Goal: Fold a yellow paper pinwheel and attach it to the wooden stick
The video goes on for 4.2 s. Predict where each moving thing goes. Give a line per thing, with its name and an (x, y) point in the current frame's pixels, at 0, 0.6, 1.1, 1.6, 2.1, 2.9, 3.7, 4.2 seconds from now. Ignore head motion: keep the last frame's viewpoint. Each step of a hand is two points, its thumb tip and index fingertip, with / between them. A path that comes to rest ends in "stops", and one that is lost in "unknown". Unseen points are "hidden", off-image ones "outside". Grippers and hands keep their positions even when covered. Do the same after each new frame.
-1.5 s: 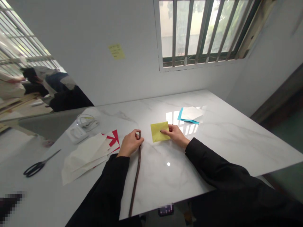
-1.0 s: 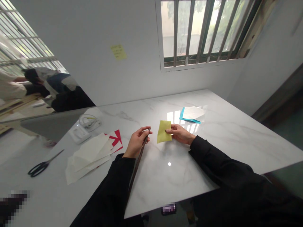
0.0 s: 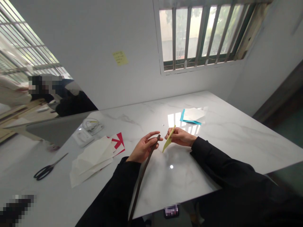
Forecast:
folded yellow paper pinwheel: (169, 139) (168, 143) (166, 143) (166, 142) (166, 142) (163, 139) (161, 136) (161, 136)
brown wooden stick: (141, 175) (150, 179) (151, 183) (152, 185) (153, 186) (152, 183) (153, 179) (154, 179)
left hand: (158, 139)/(160, 134) (163, 145)/(164, 139) (163, 144)/(165, 139) (163, 141)/(163, 137) (162, 141)/(163, 137) (162, 138)/(163, 133) (161, 134)/(161, 128) (160, 135)/(161, 128)
right hand: (170, 138)/(169, 136) (166, 142)/(167, 141) (166, 142)/(166, 140) (166, 142)/(164, 139) (166, 142)/(163, 137) (163, 140)/(161, 135) (161, 137)/(159, 133) (161, 137)/(159, 133)

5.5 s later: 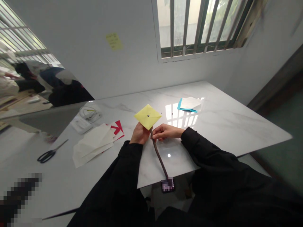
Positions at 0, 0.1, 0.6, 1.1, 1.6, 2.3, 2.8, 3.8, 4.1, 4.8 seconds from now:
folded yellow paper pinwheel: (148, 116) (154, 111) (154, 106) (158, 111) stops
brown wooden stick: (156, 148) (153, 145) (155, 140) (155, 143) (150, 142) stops
left hand: (149, 117)/(149, 117) (151, 119)/(152, 117) (156, 122)/(156, 120) stops
right hand: (151, 139)/(152, 140) (151, 132)/(153, 134) (153, 127)/(158, 131) (166, 110)/(167, 108) (165, 109)/(165, 111) (165, 111)/(165, 116) (169, 106)/(169, 106) (164, 111)/(164, 118) stops

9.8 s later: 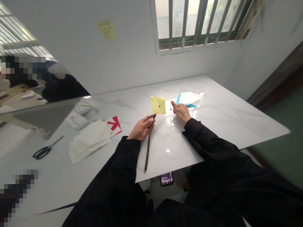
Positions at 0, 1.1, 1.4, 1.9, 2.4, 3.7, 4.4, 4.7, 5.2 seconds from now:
right hand: (170, 101)/(172, 114) (169, 105)/(168, 114) (169, 105)/(169, 115) (168, 106)/(168, 115) (169, 106)/(169, 115) (168, 106)/(168, 115) (172, 99)/(171, 95) (168, 101)/(166, 107) (165, 105)/(168, 116)

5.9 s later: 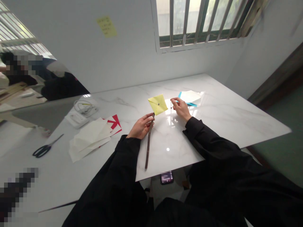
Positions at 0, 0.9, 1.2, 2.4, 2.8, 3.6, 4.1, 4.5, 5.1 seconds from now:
right hand: (171, 99)/(170, 102) (167, 107)/(168, 114) (172, 99)/(175, 90) (169, 104)/(169, 113) stops

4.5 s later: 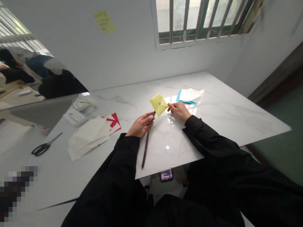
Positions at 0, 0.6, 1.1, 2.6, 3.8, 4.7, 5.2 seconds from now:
folded yellow paper pinwheel: (159, 104) (159, 104) (157, 102) (141, 104) (137, 110) (137, 111) (151, 115)
brown wooden stick: (148, 136) (148, 135) (148, 134) (160, 126) (162, 128) (163, 127) (168, 145)
left hand: (154, 117)/(155, 113) (154, 117)/(155, 113) (154, 117)/(153, 112) (151, 114)/(147, 107) (137, 109)/(137, 107) (138, 109)/(137, 107) (150, 112)/(152, 110)
right hand: (168, 104)/(168, 112) (168, 104)/(168, 110) (168, 100)/(167, 105) (158, 125)/(158, 131) (163, 133)/(163, 136) (164, 129)/(163, 134) (159, 111)/(156, 112)

